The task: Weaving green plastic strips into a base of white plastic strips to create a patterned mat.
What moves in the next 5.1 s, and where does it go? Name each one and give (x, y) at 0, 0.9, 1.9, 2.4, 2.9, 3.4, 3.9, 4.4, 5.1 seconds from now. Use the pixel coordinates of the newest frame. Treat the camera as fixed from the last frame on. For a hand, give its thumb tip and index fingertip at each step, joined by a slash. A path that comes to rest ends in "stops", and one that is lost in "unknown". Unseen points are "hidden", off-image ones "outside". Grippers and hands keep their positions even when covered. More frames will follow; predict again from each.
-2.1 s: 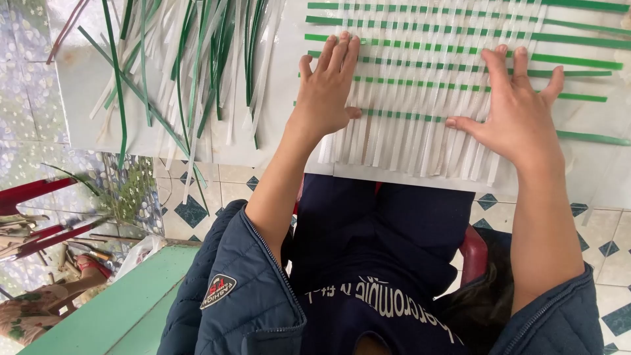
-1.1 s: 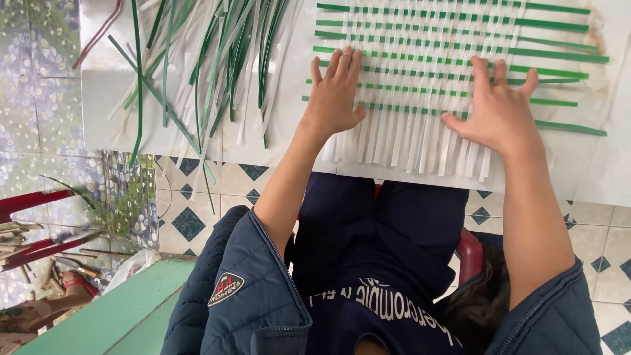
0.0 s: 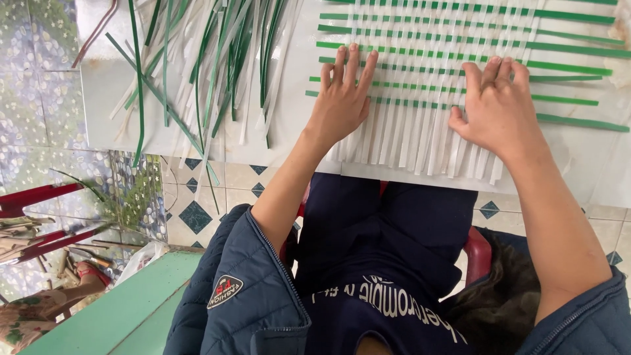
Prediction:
left hand: (361, 92)/(374, 54) (392, 102)/(370, 55) (434, 119)/(426, 74) (418, 113)/(425, 77) (420, 107)/(425, 76) (367, 106)/(387, 77) (360, 98)/(384, 77) (362, 95)/(384, 72) (327, 56)/(334, 32)
right hand: (457, 108)/(474, 66) (473, 99)/(494, 62) (502, 110)/(517, 72) (482, 116)/(494, 78) (482, 109)/(489, 84) (483, 111)/(491, 86) (482, 112)/(491, 86) (498, 102)/(516, 75) (560, 54)/(575, 38)

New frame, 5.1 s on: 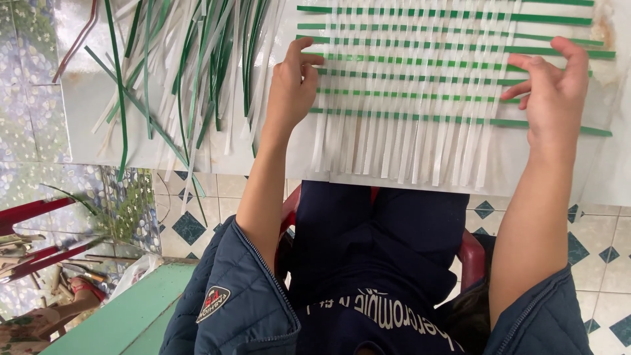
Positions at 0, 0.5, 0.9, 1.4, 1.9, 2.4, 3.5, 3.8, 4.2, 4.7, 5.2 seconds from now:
left hand: (305, 69)/(311, 45) (311, 71)/(318, 47) (308, 68)/(314, 45) (316, 53)/(324, 30) (319, 52)/(324, 28) (301, 71)/(310, 54) (297, 85)/(308, 71) (341, 116)/(349, 86) (342, 116)/(356, 90) (340, 117)/(357, 91) (336, 116)/(355, 90)
right hand: (535, 61)/(549, 45) (538, 57)/(539, 40) (552, 42)/(550, 25) (542, 7)/outside (535, 7)/outside (552, 87)/(556, 73) (552, 97)/(557, 81) (461, 117)/(483, 75) (448, 122)/(462, 79) (452, 122)/(462, 79) (451, 122)/(455, 86)

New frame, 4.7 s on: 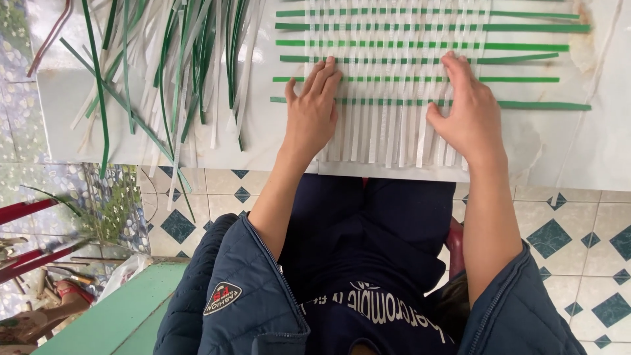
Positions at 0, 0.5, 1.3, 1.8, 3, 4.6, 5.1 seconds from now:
left hand: (323, 103)/(340, 76) (319, 102)/(338, 75) (325, 100)/(338, 75) (341, 97)/(339, 78) (325, 248)/(323, 258) (320, 214)/(313, 238) (319, 213)/(312, 236)
right hand: (435, 105)/(443, 61) (434, 106)/(437, 69) (430, 105)/(429, 74) (431, 107)/(430, 77) (424, 99)/(433, 78) unknown

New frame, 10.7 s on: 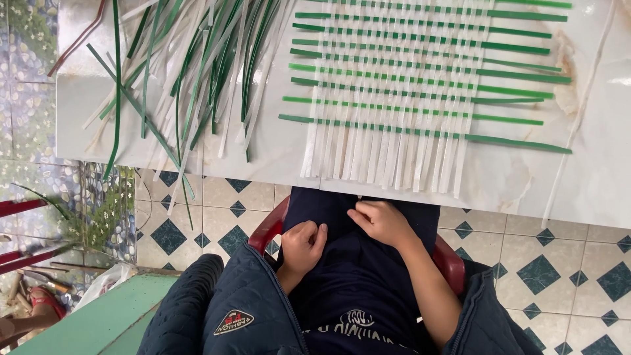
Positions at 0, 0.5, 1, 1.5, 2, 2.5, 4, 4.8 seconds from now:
right hand: (351, 211)/(368, 224) (350, 202)/(358, 215) (352, 200)/(355, 210) (353, 202)/(354, 209) (346, 198)/(352, 204) (346, 194)/(351, 197) (352, 195)/(357, 205) (349, 191)/(366, 207)

